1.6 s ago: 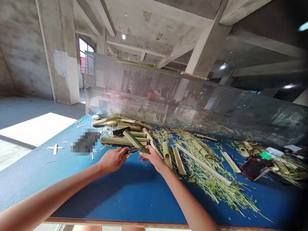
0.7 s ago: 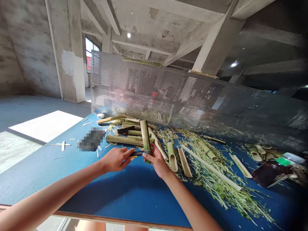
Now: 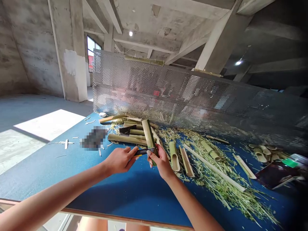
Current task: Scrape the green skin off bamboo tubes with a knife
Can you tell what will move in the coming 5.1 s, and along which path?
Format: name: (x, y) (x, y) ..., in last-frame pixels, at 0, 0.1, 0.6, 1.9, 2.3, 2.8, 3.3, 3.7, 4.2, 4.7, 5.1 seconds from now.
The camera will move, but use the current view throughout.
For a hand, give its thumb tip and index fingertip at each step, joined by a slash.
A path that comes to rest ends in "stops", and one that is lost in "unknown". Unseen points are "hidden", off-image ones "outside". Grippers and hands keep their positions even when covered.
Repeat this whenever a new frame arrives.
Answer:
green split bamboo piece: (149, 141) (149, 140) (151, 138) (150, 140) (149, 145) (155, 143) (157, 148) (150, 148) (142, 154) (142, 157) (144, 153)
yellow and black utility knife: (139, 153) (139, 153) (140, 154) (141, 155) (127, 134) (129, 144) (131, 150) (131, 152) (133, 156) (126, 147) (124, 145)
left hand: (137, 158)/(138, 150) (136, 157)/(138, 148) (136, 159)/(139, 151) (139, 160)/(140, 150) (129, 141)/(128, 135) (133, 146)/(134, 143) (131, 154)/(131, 149) (132, 156)/(128, 153) (134, 161)/(129, 158) (127, 151)/(122, 150) (125, 150)/(121, 149)
right hand: (147, 151)/(150, 149) (147, 150)/(151, 149) (145, 159)/(149, 145) (144, 154)/(151, 151) (147, 153)/(150, 152) (150, 147)/(152, 145) (151, 149)/(152, 151) (144, 157)/(147, 151) (138, 161)/(142, 157) (136, 163)/(140, 161) (140, 159)/(143, 157)

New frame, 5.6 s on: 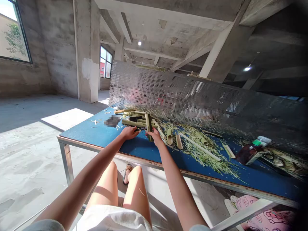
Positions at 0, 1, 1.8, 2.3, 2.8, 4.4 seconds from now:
yellow and black utility knife: (139, 130) (139, 133) (139, 133) (139, 134) (140, 133) (133, 121)
left hand: (140, 132)/(136, 132) (141, 136)/(137, 136) (142, 136)/(137, 136) (141, 135)/(137, 136) (141, 135)/(137, 136) (135, 123)/(132, 126)

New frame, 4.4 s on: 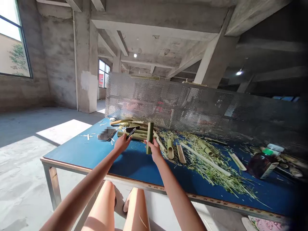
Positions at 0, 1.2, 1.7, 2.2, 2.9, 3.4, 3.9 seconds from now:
green split bamboo piece: (150, 138) (162, 138) (160, 138) (157, 138) (162, 141) stops
yellow and black utility knife: (129, 135) (153, 138) (156, 138) (150, 131) (155, 139) (150, 149) (151, 147)
left hand: (131, 137)/(128, 140) (154, 140)/(153, 137) (155, 140)/(154, 138) (151, 133)/(149, 136) (155, 142)/(149, 142) (151, 149)/(144, 149) (152, 148)/(145, 147)
right hand: (146, 141)/(148, 139) (164, 131)/(157, 133) (162, 130)/(154, 133) (161, 133)/(154, 140) (162, 128)/(162, 134) stops

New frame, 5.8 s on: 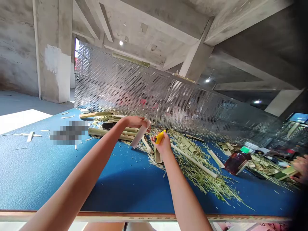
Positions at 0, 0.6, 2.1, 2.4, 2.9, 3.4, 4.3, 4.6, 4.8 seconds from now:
green split bamboo piece: (138, 135) (129, 133) (131, 133) (131, 132) (131, 132) (129, 132) (132, 132) (133, 132) (132, 134)
yellow and black utility knife: (160, 136) (142, 138) (142, 139) (141, 142) (141, 145) (144, 143) (145, 148) (148, 157) (153, 148)
right hand: (161, 130)/(159, 133) (137, 138)/(138, 140) (138, 139)/(142, 145) (137, 140)/(142, 145) (136, 143)/(141, 148) (140, 138)/(141, 145) (140, 143)/(140, 149) (140, 149)/(142, 153) (146, 140)/(148, 146)

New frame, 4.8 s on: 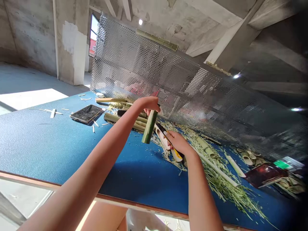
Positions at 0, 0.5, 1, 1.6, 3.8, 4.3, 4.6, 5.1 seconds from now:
green split bamboo piece: (150, 125) (142, 141) (133, 160) (134, 161) (134, 158) (134, 158) (134, 158) (134, 161)
yellow and black utility knife: (170, 142) (148, 141) (143, 155) (143, 166) (145, 168) (145, 168) (144, 168) (144, 164)
right hand: (163, 133)/(164, 139) (147, 136)/(156, 149) (142, 152)/(149, 161) (142, 159)/(150, 170) (143, 162)/(152, 173) (143, 162)/(152, 173) (144, 161)/(152, 173) (144, 158)/(150, 170)

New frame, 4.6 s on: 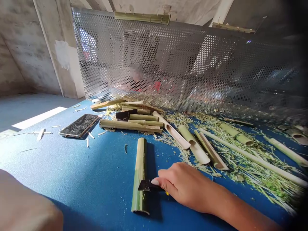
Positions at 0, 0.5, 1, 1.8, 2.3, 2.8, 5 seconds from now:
green split bamboo piece: (141, 174) (143, 177) (143, 180) (143, 179) (144, 180) (162, 176) hidden
yellow and black utility knife: (158, 187) (156, 180) (156, 177) (160, 179) (163, 187) (184, 153) (175, 167)
right hand: (155, 177)/(170, 191) (154, 172)/(167, 186) (153, 177)/(166, 190) (157, 178)/(171, 195) (158, 175)/(173, 193) (175, 154)/(185, 154) (168, 161)/(184, 165)

